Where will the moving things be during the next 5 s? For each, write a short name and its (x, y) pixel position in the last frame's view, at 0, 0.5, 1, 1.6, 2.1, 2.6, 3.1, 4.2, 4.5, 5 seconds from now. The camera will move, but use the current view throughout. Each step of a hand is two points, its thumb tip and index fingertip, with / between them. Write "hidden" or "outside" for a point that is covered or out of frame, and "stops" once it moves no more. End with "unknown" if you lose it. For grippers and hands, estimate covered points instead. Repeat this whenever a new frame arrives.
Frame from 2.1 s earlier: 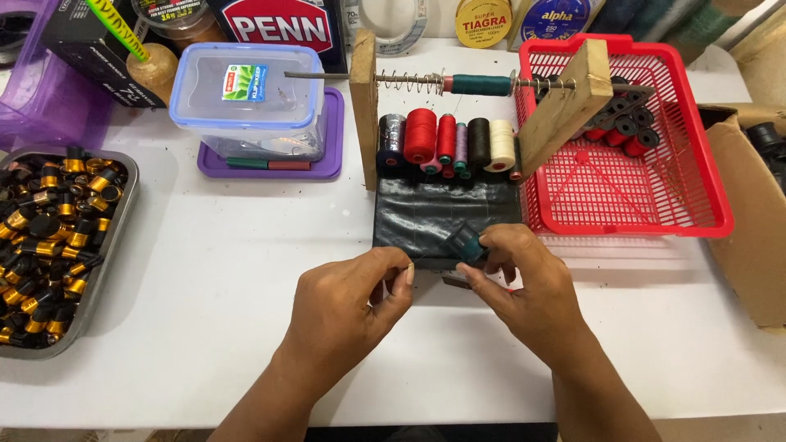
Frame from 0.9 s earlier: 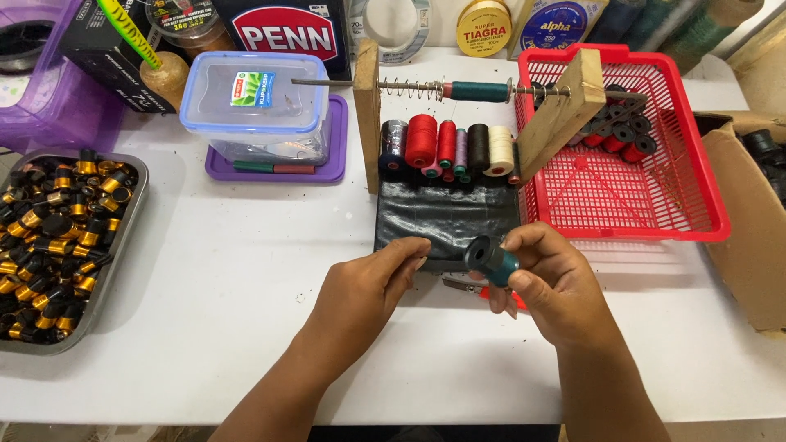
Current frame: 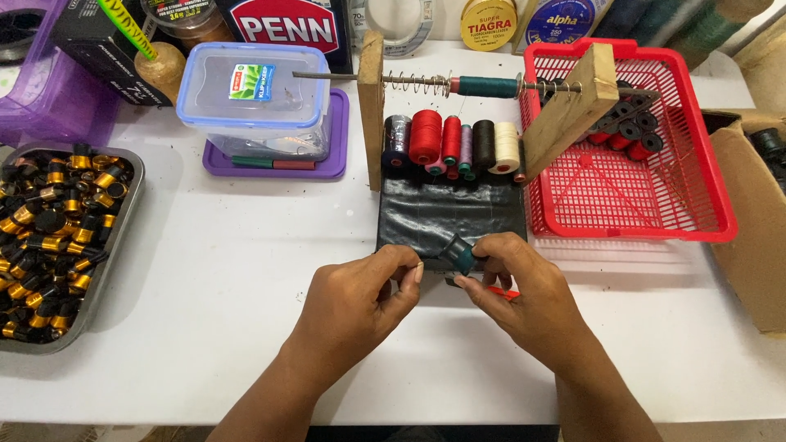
black cap wrapped in teal thread: (461, 254) (480, 244) (488, 251) (465, 330) (455, 260) (464, 251) (447, 257) (498, 225) (512, 222) (512, 223)
left hand: (410, 274)/(413, 278) (418, 271)/(420, 275) (429, 277)/(433, 239) (409, 263)/(417, 220) (407, 265)/(405, 267) (411, 268)/(409, 270) (390, 247)/(388, 242) (417, 268)/(417, 266) (428, 270)/(428, 268) (437, 271)/(439, 261)
right hand: (457, 285)/(474, 261) (477, 270)/(498, 241) (495, 279)/(509, 247) (484, 350)/(473, 320) (457, 289)/(464, 265) (466, 278)/(474, 255) (462, 280)/(454, 269) (500, 248)/(514, 228) (511, 249)/(530, 221) (525, 242)/(528, 218)

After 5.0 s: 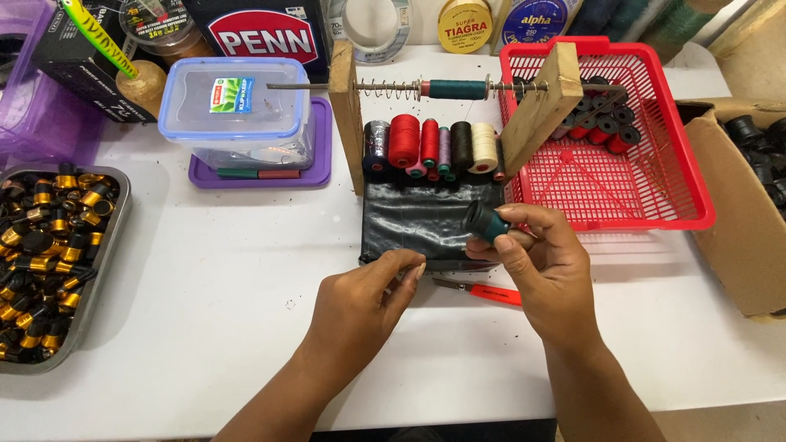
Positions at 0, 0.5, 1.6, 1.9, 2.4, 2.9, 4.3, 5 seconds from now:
black cap wrapped in teal thread: (488, 222) (481, 221) (480, 222) (473, 233) (439, 325) (439, 261) (471, 235) (475, 247)
left hand: (417, 274)/(419, 264) (417, 269)/(418, 256) (416, 272)/(419, 265) (419, 276)/(422, 251) (398, 262)/(406, 238) (383, 266)/(381, 261) (410, 273)/(407, 269) (410, 275)/(414, 247)
right hand: (500, 241)/(503, 217) (483, 250)/(498, 216) (485, 246)/(497, 218) (487, 250)/(486, 226) (456, 336)/(445, 309) (439, 288)/(448, 261) (477, 263)/(491, 233) (493, 266)/(492, 241)

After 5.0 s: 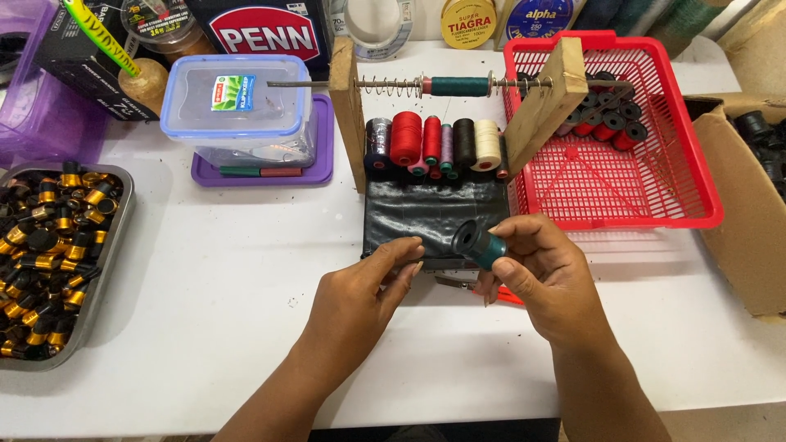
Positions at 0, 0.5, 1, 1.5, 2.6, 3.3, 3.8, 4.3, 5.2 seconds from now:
black cap wrapped in teal thread: (479, 244) (474, 266) (437, 340) (442, 271) (463, 238) (482, 227) (481, 231) (457, 322) (458, 241)
left hand: (413, 272)/(417, 244) (406, 268)/(413, 237) (390, 260)/(385, 230) (390, 266)/(388, 260) (399, 273)/(395, 272) (412, 268)/(408, 269) (412, 266)/(412, 265) (400, 271)/(415, 247) (390, 272)/(393, 272)
right hand: (497, 264)/(496, 238) (497, 282)/(484, 256) (451, 358)/(445, 331) (450, 296)/(450, 269) (465, 264)/(478, 233) (480, 258)/(500, 225) (488, 260)/(502, 230) (485, 332)/(466, 302) (461, 269)/(471, 239)

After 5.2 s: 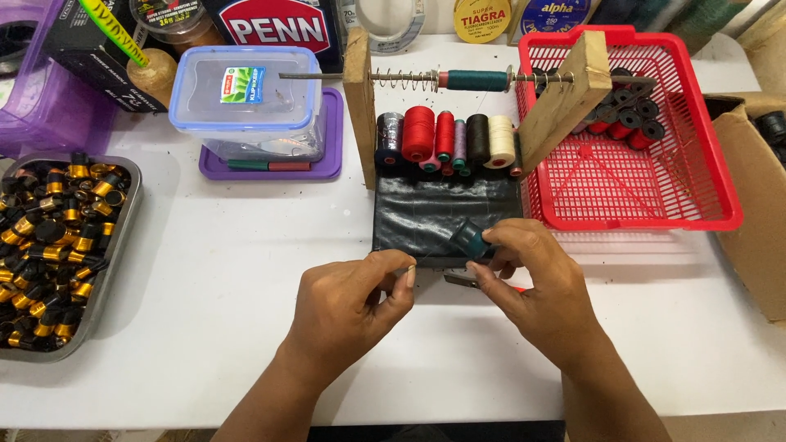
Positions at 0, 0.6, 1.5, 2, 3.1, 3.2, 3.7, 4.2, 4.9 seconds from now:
black cap wrapped in teal thread: (473, 241) (492, 229) (496, 245) (485, 273) (454, 295) (455, 286) (479, 242) (503, 228) (512, 223)
left hand: (404, 271)/(406, 271) (413, 269)/(416, 275) (419, 266)/(421, 264) (419, 268)/(425, 246) (387, 270)/(389, 262) (390, 277)/(390, 266) (410, 288)/(413, 286) (422, 283)/(424, 285) (439, 283)/(437, 279)
right hand: (475, 269)/(487, 239) (490, 258)/(514, 228) (514, 267)/(516, 241) (510, 291)/(498, 262) (468, 318)/(460, 291) (468, 307)/(464, 284) (486, 272)/(494, 242) (505, 256)/(521, 222) (510, 254)/(528, 216)

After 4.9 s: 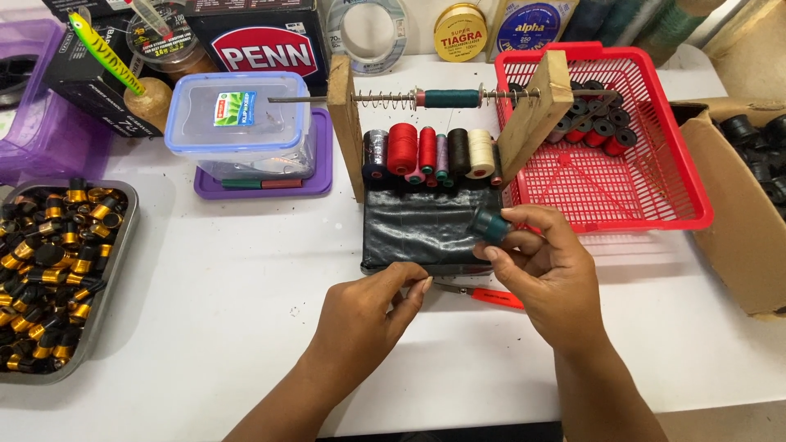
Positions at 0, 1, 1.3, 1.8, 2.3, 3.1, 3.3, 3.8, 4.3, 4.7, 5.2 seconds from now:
black cap wrapped in teal thread: (490, 226) (479, 242) (487, 241) (489, 256) (432, 337) (463, 244) (472, 239) (479, 238) (479, 244) (479, 249) (450, 339)
left hand: (424, 286)/(422, 282) (419, 282)/(421, 241) (417, 280)/(416, 238) (405, 277)/(409, 235) (379, 255)/(367, 215) (402, 288)/(402, 284) (408, 288)/(408, 287) (419, 283)/(414, 278) (418, 278)/(416, 273) (419, 280)/(416, 270) (396, 268)/(407, 245)
right hand: (490, 256)/(504, 219) (499, 251)/(490, 240) (510, 248)/(497, 241) (517, 264)/(498, 256) (448, 355)/(441, 327) (462, 272)/(480, 238) (469, 267)/(488, 234) (483, 267)/(498, 237) (492, 265)/(497, 242) (497, 264)/(497, 246) (473, 349)/(462, 324)

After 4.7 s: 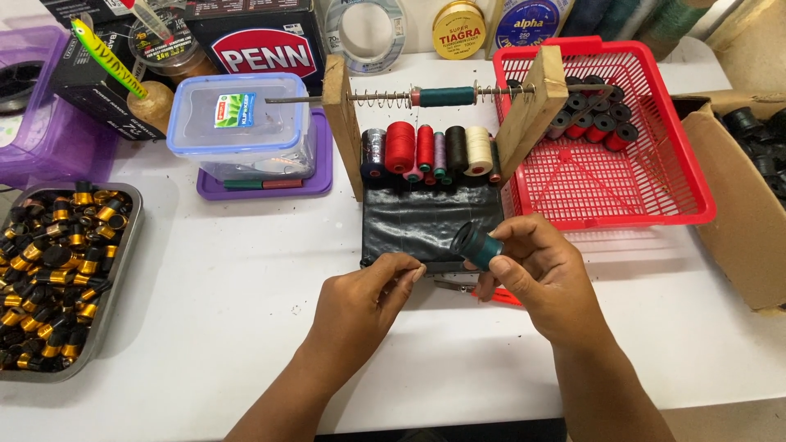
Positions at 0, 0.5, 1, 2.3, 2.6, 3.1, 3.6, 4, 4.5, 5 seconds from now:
black cap wrapped in teal thread: (476, 246) (447, 336) (438, 264) (464, 252) (456, 274) (426, 308) (451, 254) (462, 248) (452, 269) (447, 271)
left hand: (417, 277)/(415, 268) (394, 266)/(405, 242) (384, 272)/(384, 264) (415, 280)/(413, 274) (413, 278)/(416, 269) (387, 263)/(384, 245) (396, 284)/(400, 275) (412, 285)/(413, 274) (425, 291)/(428, 252) (427, 288)/(432, 264)
right hand: (494, 261)/(495, 243) (470, 345)/(459, 321) (443, 293)/(449, 266) (481, 266)/(482, 248) (477, 285)/(469, 266) (436, 330)/(436, 306) (453, 285)/(470, 252) (462, 280)/(482, 243) (469, 281)/(466, 263) (467, 283)/(457, 261)

